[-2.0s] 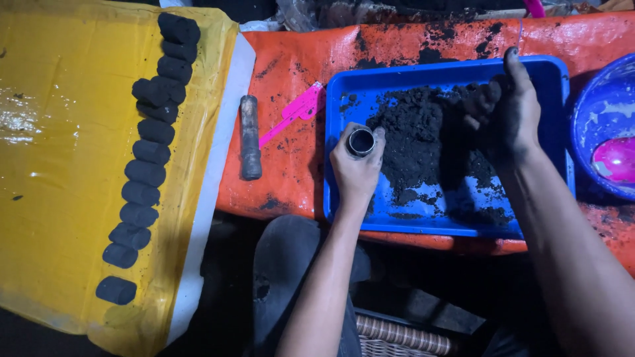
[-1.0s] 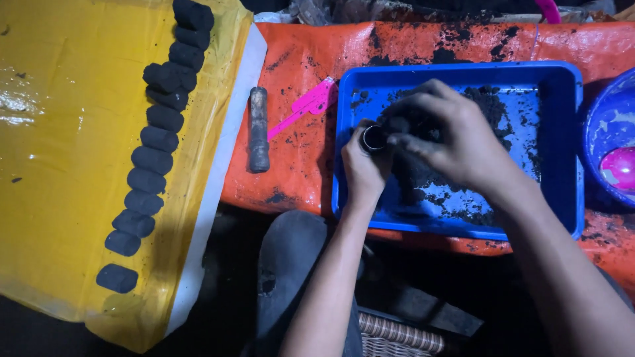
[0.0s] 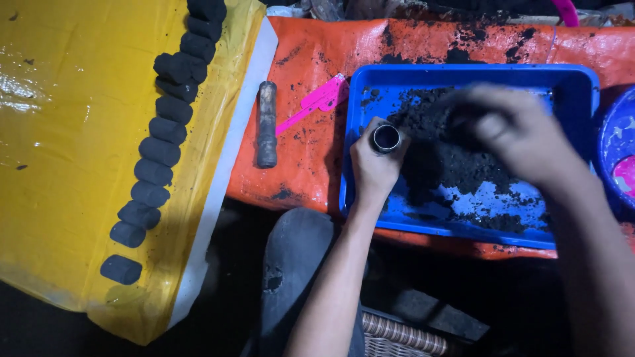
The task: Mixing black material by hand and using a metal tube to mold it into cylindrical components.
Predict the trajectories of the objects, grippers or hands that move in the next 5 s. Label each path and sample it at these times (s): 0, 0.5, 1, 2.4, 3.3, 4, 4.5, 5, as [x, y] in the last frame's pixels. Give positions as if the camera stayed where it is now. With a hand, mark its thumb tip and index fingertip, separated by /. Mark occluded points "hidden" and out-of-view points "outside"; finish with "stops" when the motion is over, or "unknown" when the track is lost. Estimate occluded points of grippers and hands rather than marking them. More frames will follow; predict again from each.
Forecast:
hollow metal tube: [385, 140] [392, 141] [354, 122] [362, 120] [400, 98] [420, 95] [427, 102] [440, 129]
left hand: [407, 135]/[392, 141] [415, 138]/[399, 141] [304, 95]/[324, 105] [316, 115]/[353, 100] [372, 108]/[406, 98] [432, 110]/[409, 77] [438, 120]/[416, 85] [457, 140]/[427, 116]
right hand: [485, 124]/[448, 103] [419, 163]/[402, 139] [477, 136]/[432, 109] [437, 164]/[398, 115] [450, 139]/[427, 92] [487, 136]/[456, 87] [499, 134]/[465, 94] [553, 92]/[525, 69]

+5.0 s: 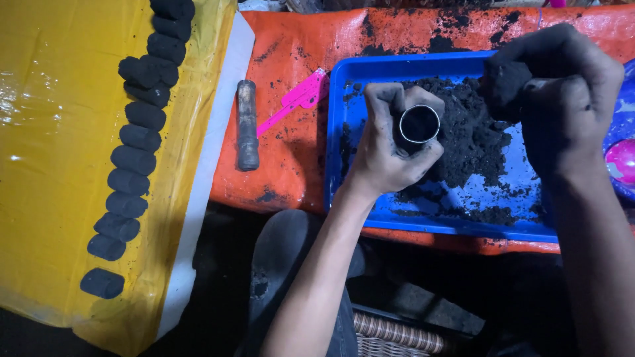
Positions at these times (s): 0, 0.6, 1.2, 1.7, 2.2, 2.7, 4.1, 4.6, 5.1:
hollow metal tube: [417, 128] [437, 124] [389, 102] [403, 102] [439, 76] [446, 91] [465, 48] [455, 51] [412, 119]
left hand: [435, 138]/[403, 114] [446, 147]/[434, 101] [366, 74]/[398, 82] [372, 76]/[396, 92] [396, 85]/[416, 86] [415, 93]/[433, 97] [415, 94]/[412, 77] [409, 95]/[402, 84] [414, 144]/[425, 108]
right hand: [534, 84]/[504, 59] [449, 106]/[454, 104] [418, 127]/[415, 95] [422, 127]/[427, 107] [456, 82]/[499, 68] [443, 109]/[458, 68] [529, 41]/[535, 50] [523, 47]/[523, 57] [424, 133]/[452, 89]

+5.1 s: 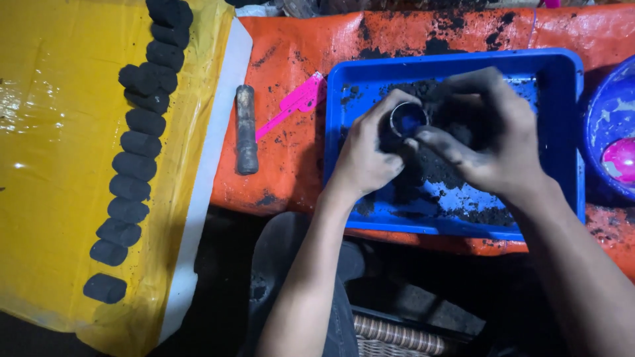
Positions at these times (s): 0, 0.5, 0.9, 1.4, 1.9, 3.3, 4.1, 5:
hollow metal tube: [407, 122] [399, 133] [408, 135] [409, 137] [407, 133] [377, 136] [375, 133] [373, 132]
crumbly black material: [442, 149] [442, 149] [442, 149] [442, 149] [442, 149] [442, 149] [442, 149] [427, 133]
left hand: [410, 147]/[419, 111] [411, 137]/[416, 115] [407, 161]/[415, 134] [411, 161]/[410, 145] [413, 154]/[415, 110] [397, 145]/[395, 131] [392, 143]/[389, 129] [391, 139]/[388, 137]
right hand: [418, 136]/[445, 92] [438, 125]/[445, 102] [408, 178]/[392, 105] [417, 173]/[398, 116] [405, 159]/[407, 95] [391, 154]/[386, 131] [384, 171]/[401, 162] [456, 148]/[459, 87]

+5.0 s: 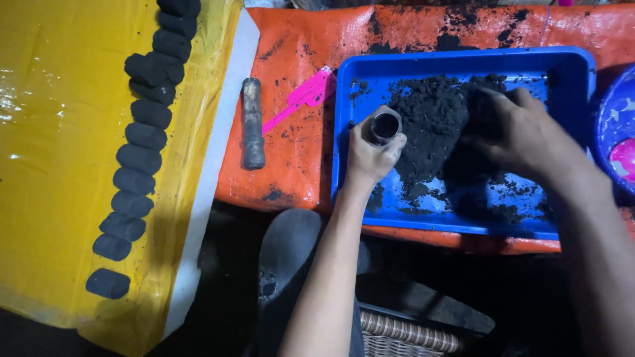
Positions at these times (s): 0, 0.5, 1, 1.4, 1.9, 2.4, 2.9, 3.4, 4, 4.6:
left hand: [402, 135]/[399, 133] [407, 136]/[403, 123] [407, 136]/[405, 125] [406, 135]/[402, 127] [410, 137]/[405, 124] [407, 136]/[403, 122] [406, 138]/[396, 120] [406, 141]/[401, 122] [406, 139]/[401, 122] [403, 136]/[400, 131]
right hand: [468, 145]/[472, 84] [416, 114]/[431, 103] [424, 111]/[435, 110] [426, 128]/[433, 96] [414, 149]/[420, 96] [417, 143]/[420, 108] [442, 181]/[468, 88] [455, 134]/[466, 103] [441, 178]/[441, 135] [458, 163]/[446, 159]

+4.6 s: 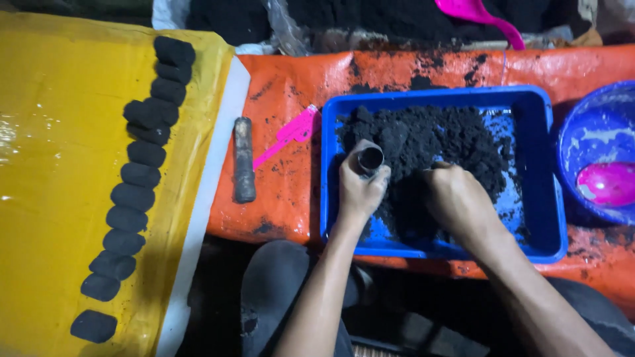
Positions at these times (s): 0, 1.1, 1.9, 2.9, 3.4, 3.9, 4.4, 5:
crumbly black material: [427, 157] [419, 167] [425, 162] [422, 167] [425, 168] [413, 190] [398, 189] [398, 189]
left hand: [384, 168]/[381, 164] [384, 168]/[381, 162] [387, 168]/[385, 157] [388, 168]/[386, 160] [386, 167]/[383, 161] [391, 166]/[384, 153] [392, 164]/[386, 144] [392, 173]/[387, 160]
right hand: [437, 191]/[426, 188] [416, 177]/[422, 121] [417, 188]/[415, 179] [412, 209]/[422, 149] [449, 196]/[431, 183] [392, 163]/[382, 144] [396, 175]/[368, 142] [380, 196]/[391, 191]

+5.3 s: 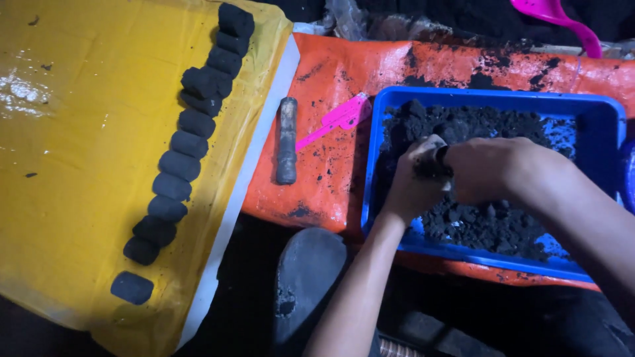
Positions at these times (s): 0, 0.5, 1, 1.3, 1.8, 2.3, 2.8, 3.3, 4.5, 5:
hollow metal tube: [439, 160] [419, 160] [429, 156] [432, 154] [430, 155] [424, 159] [424, 158] [429, 151] stops
soot-stained plunger rod: [287, 141] [287, 141] [287, 141] [282, 105] [471, 126] [443, 145] [435, 143] [440, 134] [444, 134] [443, 128]
left hand: [448, 173]/[446, 156] [445, 175]/[441, 163] [439, 165]/[432, 161] [435, 169]/[419, 140] [442, 166]/[439, 149] [439, 168]/[431, 168] [442, 163]/[438, 148] [410, 175]/[423, 129] [452, 147]/[438, 154] [446, 161]/[434, 149]
right hand: [459, 195]/[464, 187] [423, 186]/[438, 173] [271, 172]/[262, 170] [277, 128]/[273, 133] [517, 59]/[496, 115] [459, 112]/[464, 154] [452, 112]/[458, 149] [453, 116]/[451, 142] [446, 112]/[446, 138] [441, 119]/[439, 134]

